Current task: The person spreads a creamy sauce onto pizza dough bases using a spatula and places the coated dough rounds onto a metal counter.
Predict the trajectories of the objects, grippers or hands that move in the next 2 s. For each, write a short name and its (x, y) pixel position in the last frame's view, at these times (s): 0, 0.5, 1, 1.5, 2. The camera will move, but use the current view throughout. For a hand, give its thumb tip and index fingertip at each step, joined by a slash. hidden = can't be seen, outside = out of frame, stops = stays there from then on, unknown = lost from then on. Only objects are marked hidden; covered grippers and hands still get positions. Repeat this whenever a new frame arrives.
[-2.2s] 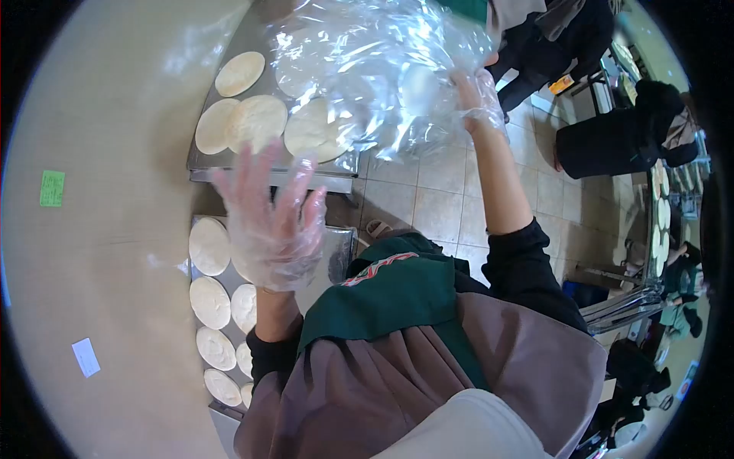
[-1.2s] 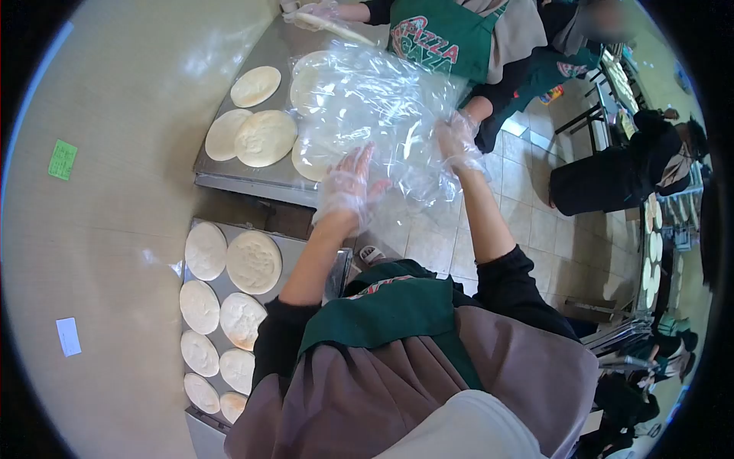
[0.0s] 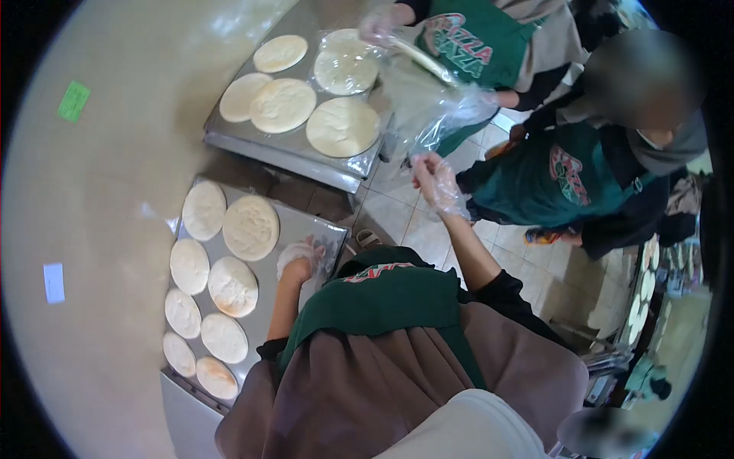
clear plastic bag: (422, 106) (367, 171) (367, 171) hidden hidden
left hand: (316, 244)/(307, 229) (311, 303)/(304, 301) (325, 370)/(318, 368) (318, 393)/(313, 393) (332, 392)/(329, 392)
right hand: (415, 158)/(413, 166) (314, 265)/(314, 255) (255, 282)/(265, 280) (249, 275)/(256, 277) (226, 336)/(233, 338)

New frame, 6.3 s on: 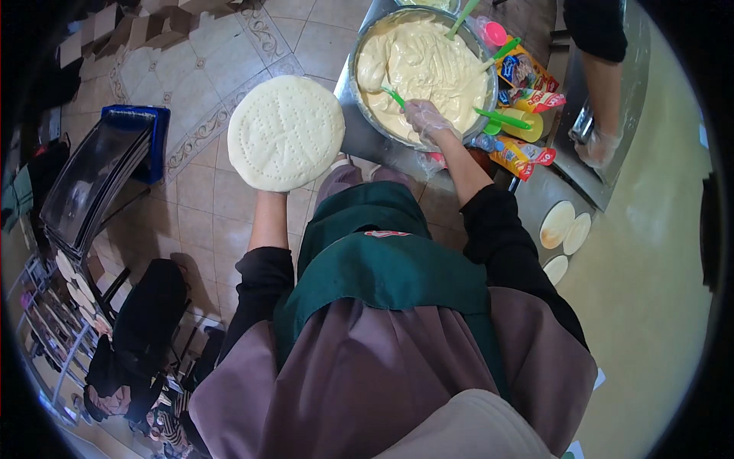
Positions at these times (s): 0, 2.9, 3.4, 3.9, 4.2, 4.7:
green spatula: (390, 93) (493, 201) (503, 210) (521, 198) (563, 202) (576, 201)
right hand: (405, 104)/(402, 114) (499, 245)/(512, 234) (499, 256)/(511, 245) (508, 245)/(519, 234) (538, 241)/(546, 228) (552, 238)/(559, 230)

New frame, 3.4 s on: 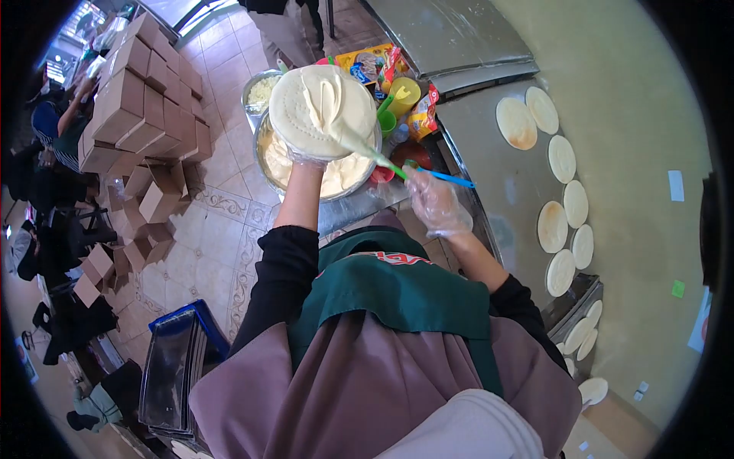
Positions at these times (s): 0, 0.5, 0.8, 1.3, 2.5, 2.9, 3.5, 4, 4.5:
green spatula: (376, 157) (368, 139) (390, 108) (385, 98) (343, 148) (355, 122) (329, 163) (321, 170) (332, 168)
right hand: (415, 182)/(409, 167) (403, 169)/(399, 156) (410, 143)/(407, 131) (407, 131)/(406, 122) (379, 169)/(368, 155) (381, 147)/(373, 136) (367, 185)/(357, 171) (366, 186)/(358, 173) (377, 186)/(370, 171)

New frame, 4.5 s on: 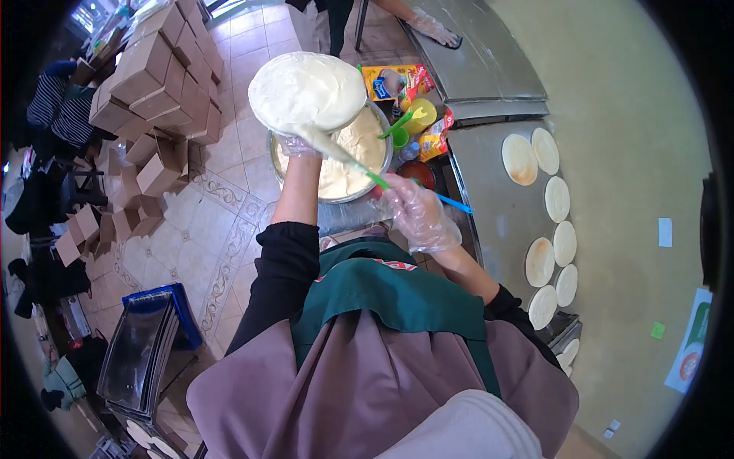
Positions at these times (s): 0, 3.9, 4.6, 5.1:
round pizza dough base: hidden (320, 100) (346, 130) (344, 124)
green spatula: (356, 165) (413, 104) (335, 147) (355, 150)
right hand: (395, 189)/(391, 174) (431, 147)/(423, 139) (390, 159)/(383, 149) (397, 168)/(390, 158)

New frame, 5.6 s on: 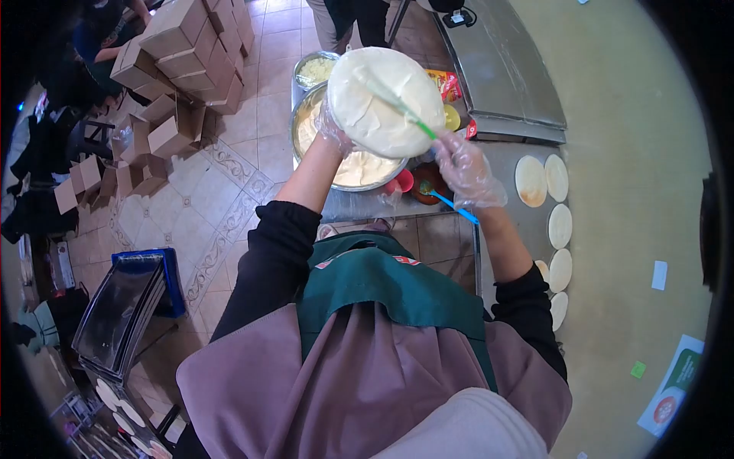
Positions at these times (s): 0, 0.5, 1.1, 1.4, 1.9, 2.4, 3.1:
round pizza dough base: (385, 102) (372, 89) (359, 83) (355, 79) (365, 84) (396, 88) (473, 136)
green spatula: (406, 111) (433, 99) (441, 102) (409, 149) (415, 132) (477, 145) (520, 235)
left hand: (345, 72)/(372, 65) (327, 71)/(354, 61) (314, 70)/(339, 58) (314, 66)/(337, 53) (321, 67)/(344, 56) (349, 73)/(373, 65) (456, 121)/(468, 114)
right hand: (438, 145)/(434, 131) (459, 130)/(455, 119) (468, 138)/(463, 125) (443, 173)/(439, 161) (446, 162)/(441, 149) (488, 181)/(487, 172) (520, 257)/(510, 255)

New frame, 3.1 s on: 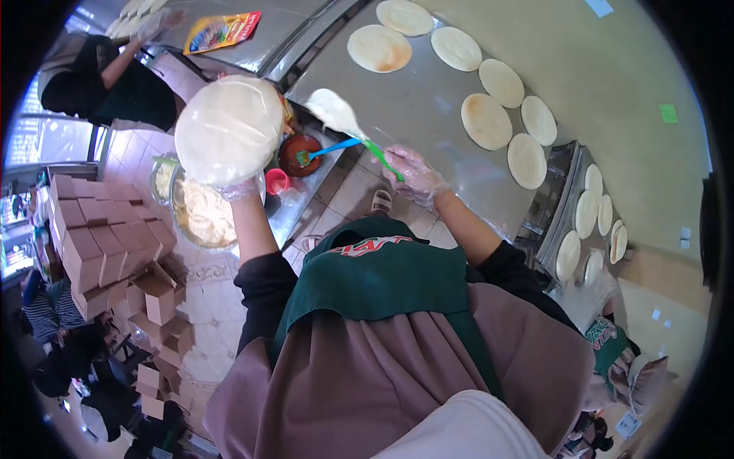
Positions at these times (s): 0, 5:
green spatula: (361, 138) (266, 125)
right hand: (385, 157)/(377, 163) (306, 119)/(298, 115)

